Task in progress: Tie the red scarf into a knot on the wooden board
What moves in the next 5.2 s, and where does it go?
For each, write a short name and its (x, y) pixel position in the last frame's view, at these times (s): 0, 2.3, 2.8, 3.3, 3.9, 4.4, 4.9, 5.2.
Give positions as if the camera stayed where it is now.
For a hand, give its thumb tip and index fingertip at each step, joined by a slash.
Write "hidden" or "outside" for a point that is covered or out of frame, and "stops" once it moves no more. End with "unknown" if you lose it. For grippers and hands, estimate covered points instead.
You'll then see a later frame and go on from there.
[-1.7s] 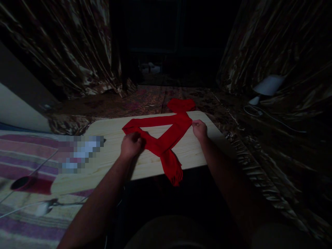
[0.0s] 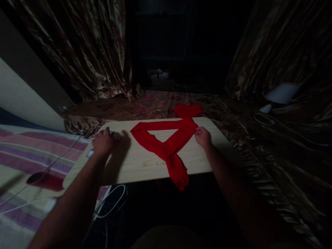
left hand: (122, 136)/(108, 128) (179, 148)/(181, 138) (166, 148)/(166, 139) (164, 156)/(163, 144) (162, 153)/(161, 143) (153, 148)/(155, 145) stops

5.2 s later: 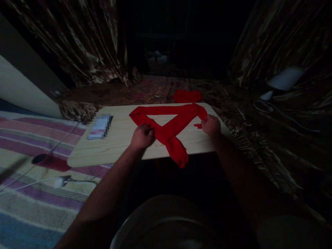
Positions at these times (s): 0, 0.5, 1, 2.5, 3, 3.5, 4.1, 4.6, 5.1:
left hand: (153, 131)/(155, 129) (153, 131)/(155, 128) (152, 131)/(154, 128) (163, 139)/(163, 129) stops
right hand: (204, 120)/(205, 119) (205, 120)/(205, 120) (218, 117)/(217, 115) (209, 119)/(207, 118) (228, 88)/(226, 95) unknown

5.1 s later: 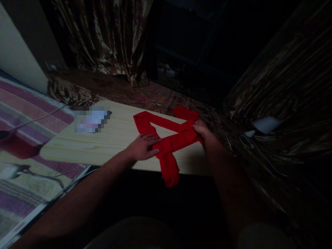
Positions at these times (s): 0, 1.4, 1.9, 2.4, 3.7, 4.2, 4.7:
red fringed scarf: (167, 142) (169, 143) (167, 141) (160, 146) (163, 148) (166, 148) (167, 143)

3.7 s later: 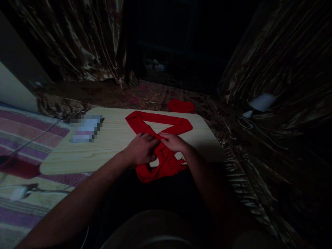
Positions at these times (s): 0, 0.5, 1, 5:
left hand: (155, 155)/(158, 144) (161, 148)/(162, 141) (158, 141)/(156, 141) (157, 133)/(156, 130)
right hand: (160, 140)/(157, 134) (166, 135)/(161, 135) (139, 177)/(138, 167) unknown

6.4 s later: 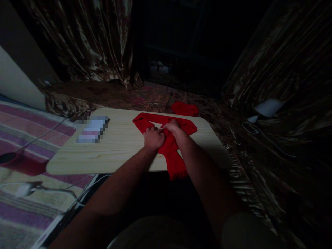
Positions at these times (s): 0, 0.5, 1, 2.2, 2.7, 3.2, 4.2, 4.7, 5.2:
left hand: (163, 132)/(164, 130) (162, 133)/(162, 132) (168, 142)/(168, 138) (170, 136)/(166, 134) unknown
right hand: (163, 127)/(165, 125) (172, 139)/(167, 135) (176, 129)/(174, 125) (170, 142)/(167, 143) (159, 156)/(162, 149) (156, 156)/(160, 147) (168, 148)/(167, 151) (174, 156)/(171, 156) (195, 157)/(192, 156)

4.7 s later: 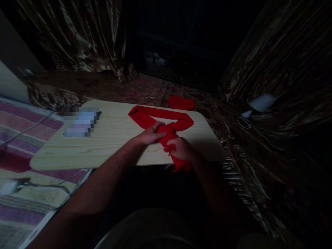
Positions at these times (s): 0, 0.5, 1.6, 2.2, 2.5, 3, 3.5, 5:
red fringed scarf: (167, 133) (167, 134) (162, 132) (160, 132) (159, 131) (159, 131) (159, 131) (163, 133)
left hand: (166, 135)/(166, 126) (165, 133)/(165, 127) (156, 134)/(160, 126) (152, 127)/(151, 126) (146, 125)/(146, 122) (145, 126)/(145, 125) (144, 126)/(144, 126) (153, 134)/(152, 131)
right hand: (169, 150)/(166, 150) (190, 151)/(186, 150) (171, 141)/(170, 131) (175, 132)/(172, 126) (182, 132)/(181, 124) (180, 132)/(179, 125) (182, 132)/(180, 127) (177, 132)/(175, 134)

